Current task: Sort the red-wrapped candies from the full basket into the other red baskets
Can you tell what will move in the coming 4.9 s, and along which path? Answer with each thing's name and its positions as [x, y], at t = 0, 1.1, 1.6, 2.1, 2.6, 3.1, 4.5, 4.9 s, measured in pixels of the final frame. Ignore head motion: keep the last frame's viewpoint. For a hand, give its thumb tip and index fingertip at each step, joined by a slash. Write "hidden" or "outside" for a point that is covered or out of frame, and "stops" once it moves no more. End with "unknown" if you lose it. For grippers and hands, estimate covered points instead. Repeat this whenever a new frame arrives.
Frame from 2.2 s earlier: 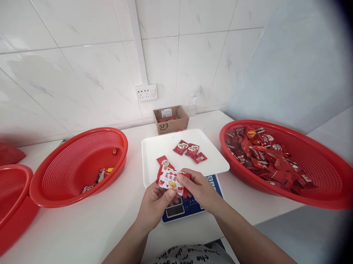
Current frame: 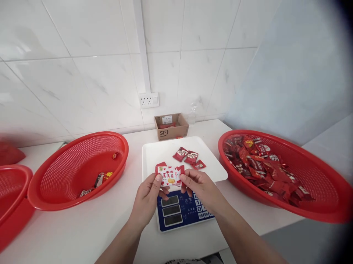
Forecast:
white and red candy packet: [170, 177] [168, 159] [170, 159] [169, 158] [168, 158] [171, 161] stops
left hand: [161, 175]/[168, 181] [158, 158]/[161, 168] [161, 161]/[163, 169] [160, 161]/[162, 169] [159, 159]/[161, 169] [160, 160]/[163, 170] [160, 161]/[160, 173] [159, 159]/[162, 170]
right hand: [179, 173]/[181, 183] [183, 164]/[181, 151] [167, 181]/[164, 165] [169, 180]/[167, 163] [176, 174]/[173, 161] [184, 162]/[186, 175] stops

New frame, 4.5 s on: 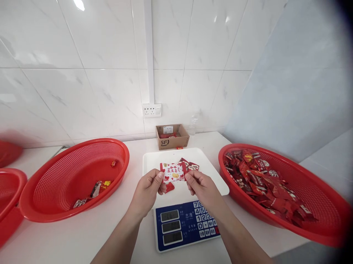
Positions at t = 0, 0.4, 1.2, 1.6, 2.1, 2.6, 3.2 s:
white and red candy packet: [173, 172] [173, 172] [171, 178] [172, 178] [172, 178] [179, 189] [184, 184]
left hand: [164, 171]/[163, 184] [162, 169]/[164, 181] [166, 171]/[166, 178] [166, 172]/[166, 178] [167, 172]/[167, 180] [176, 182]/[173, 187] [171, 180]/[170, 174]
right hand: [185, 172]/[189, 185] [185, 172]/[189, 184] [182, 178]/[186, 190] [182, 179]/[187, 191] [183, 180]/[187, 192] [187, 183]/[185, 189] [186, 179]/[185, 180]

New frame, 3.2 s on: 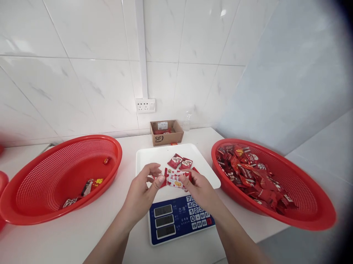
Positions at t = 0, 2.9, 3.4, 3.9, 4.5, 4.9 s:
red candy with round logo: [159, 180] [159, 180] [159, 180] [159, 180] [146, 156] [111, 164]
red plastic basket: [63, 179] [19, 257] outside stops
red plastic basket: [3, 187] [3, 187] [3, 187] [90, 160] stops
left hand: [164, 176]/[163, 170] [28, 186]/[42, 188] [73, 176]/[82, 169] [128, 173]/[129, 162] [143, 163]/[152, 159] [165, 161]/[165, 158]

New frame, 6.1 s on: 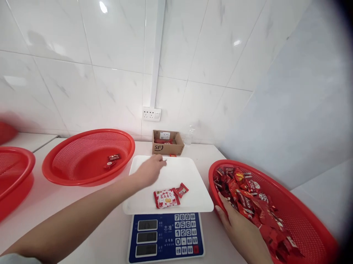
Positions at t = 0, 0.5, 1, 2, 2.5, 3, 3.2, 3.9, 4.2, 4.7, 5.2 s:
dark red candy with white label: [164, 161] [120, 156] stops
small red candy: [181, 190] [181, 190] [180, 189] [117, 149] stops
red candy with round logo: hidden hidden hidden hidden hidden [220, 171] [182, 172] [163, 180] stops
slim orange-red candy: hidden hidden hidden hidden hidden [230, 186] [194, 184] [176, 185] stops
dark red candy with checkered ends: hidden hidden hidden hidden hidden hidden hidden hidden [222, 178] [195, 172] [160, 185]
red candy with white dots: hidden hidden hidden hidden hidden hidden hidden hidden [222, 188] [201, 183] [166, 168]
left hand: [156, 167]/[164, 166] [178, 196]/[179, 180] [183, 190]/[177, 191] unknown
right hand: [220, 204]/[219, 194] [220, 205]/[219, 194] [219, 205]/[218, 192] [230, 208]/[220, 192] [231, 202]/[225, 203] [227, 173]/[225, 175] [195, 171]/[193, 171] [217, 190]/[211, 180] [220, 180]/[220, 182] [197, 174]/[193, 171] [180, 175]/[180, 160]

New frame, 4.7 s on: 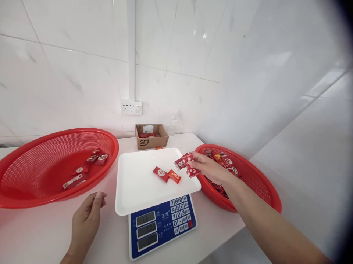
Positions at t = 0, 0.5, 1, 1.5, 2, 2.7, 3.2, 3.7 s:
dark red candy with checkered ends: [184, 161] [153, 180] [150, 193] [150, 190] [150, 190] [150, 190] [150, 190] [147, 186]
red candy with white dots: [192, 169] [158, 162] stops
red candy with white dots: hidden hidden hidden hidden hidden [208, 155] [171, 180] hidden
right hand: [186, 162]/[182, 160] [170, 165]/[168, 152] [152, 189]/[147, 186] [201, 170]/[195, 164] [200, 172]/[195, 171] [207, 154]/[204, 149] [173, 175]/[171, 159] [144, 195]/[143, 169]

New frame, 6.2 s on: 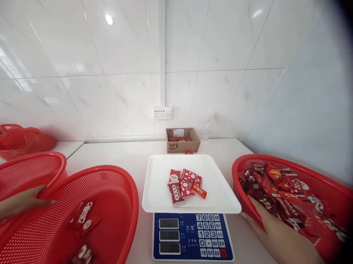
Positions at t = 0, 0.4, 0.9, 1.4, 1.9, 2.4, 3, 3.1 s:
white and red candy packet: hidden [83, 214] [74, 204] [62, 192] stops
red candy with round logo: hidden [73, 236] [59, 221] [44, 204] stops
red plastic basket: [29, 176] [29, 176] [29, 176] [116, 152] stops
red plastic basket: hidden [64, 219] [15, 207] stops
red candy with round logo: [174, 177] [174, 177] [174, 177] [174, 177] [174, 177] [174, 177] [173, 172] [168, 168]
dark red candy with checkered ends: [176, 194] [176, 194] [176, 194] [176, 194] [178, 190] [135, 153] hidden hidden

